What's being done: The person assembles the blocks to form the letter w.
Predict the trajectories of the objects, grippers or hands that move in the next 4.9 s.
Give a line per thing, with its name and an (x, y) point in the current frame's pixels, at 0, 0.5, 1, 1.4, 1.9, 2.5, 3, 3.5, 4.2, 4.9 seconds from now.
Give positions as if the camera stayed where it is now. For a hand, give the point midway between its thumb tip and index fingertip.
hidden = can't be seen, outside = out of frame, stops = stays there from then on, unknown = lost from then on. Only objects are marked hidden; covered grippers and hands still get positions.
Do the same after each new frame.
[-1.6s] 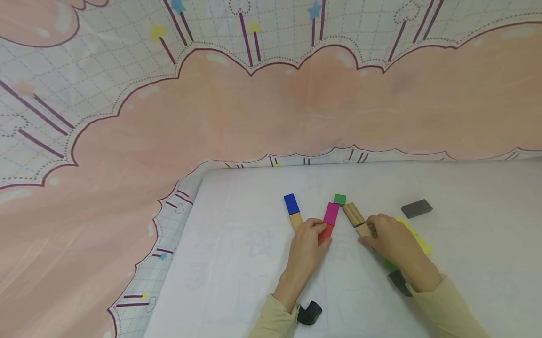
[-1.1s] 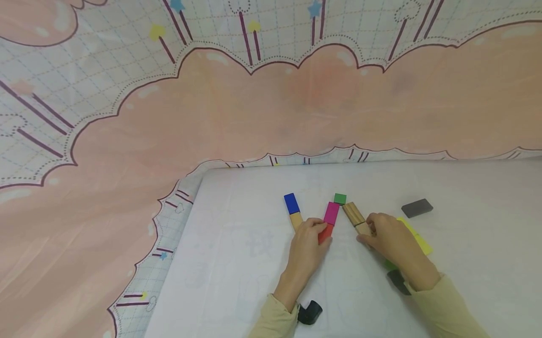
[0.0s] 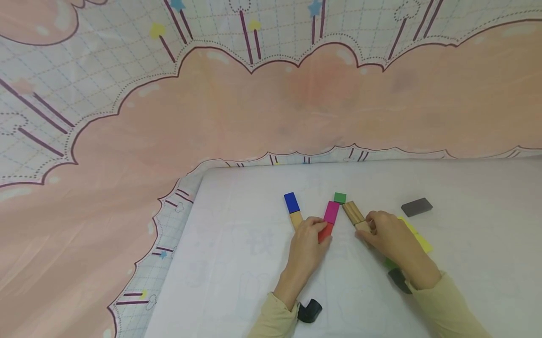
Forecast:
light green square block: (390, 265) (390, 265) (390, 265) (390, 265) (390, 265) (394, 263) (394, 261) (393, 256) (390, 255) (387, 253)
left hand: (323, 229) (321, 229) (307, 235) (310, 247) stops
right hand: (356, 231) (361, 230) (368, 238) (372, 245) (377, 253) (381, 267) (384, 264) (383, 262) (382, 258) (380, 257)

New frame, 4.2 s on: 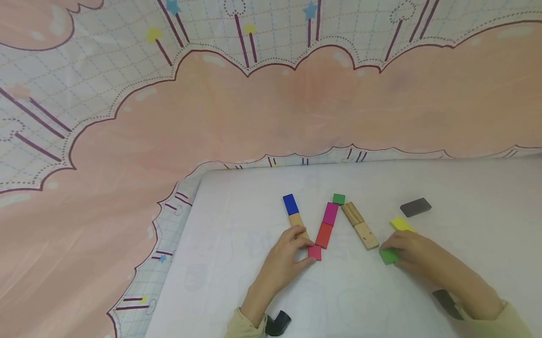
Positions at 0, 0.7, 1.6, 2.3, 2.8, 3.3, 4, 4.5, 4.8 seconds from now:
right hand: (381, 259) (379, 258) (378, 258) (386, 241) (394, 235) (397, 235) (395, 235) (391, 231) (389, 228)

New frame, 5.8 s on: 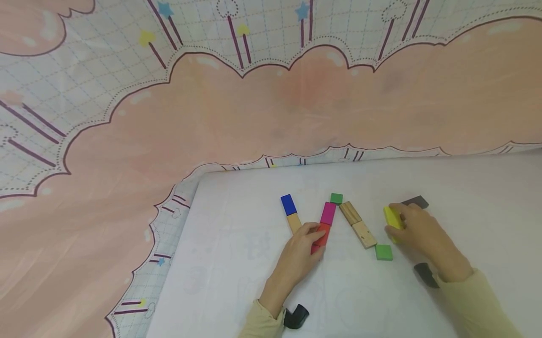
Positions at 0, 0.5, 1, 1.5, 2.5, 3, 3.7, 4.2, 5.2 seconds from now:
dark gray block: (416, 202) (416, 202) (416, 202) (416, 202) (416, 202) (412, 205) (412, 204) (410, 202) (402, 201)
right hand: (383, 219) (384, 218) (386, 220) (385, 222) (388, 217) (403, 208) (408, 207) (407, 206) (398, 204)

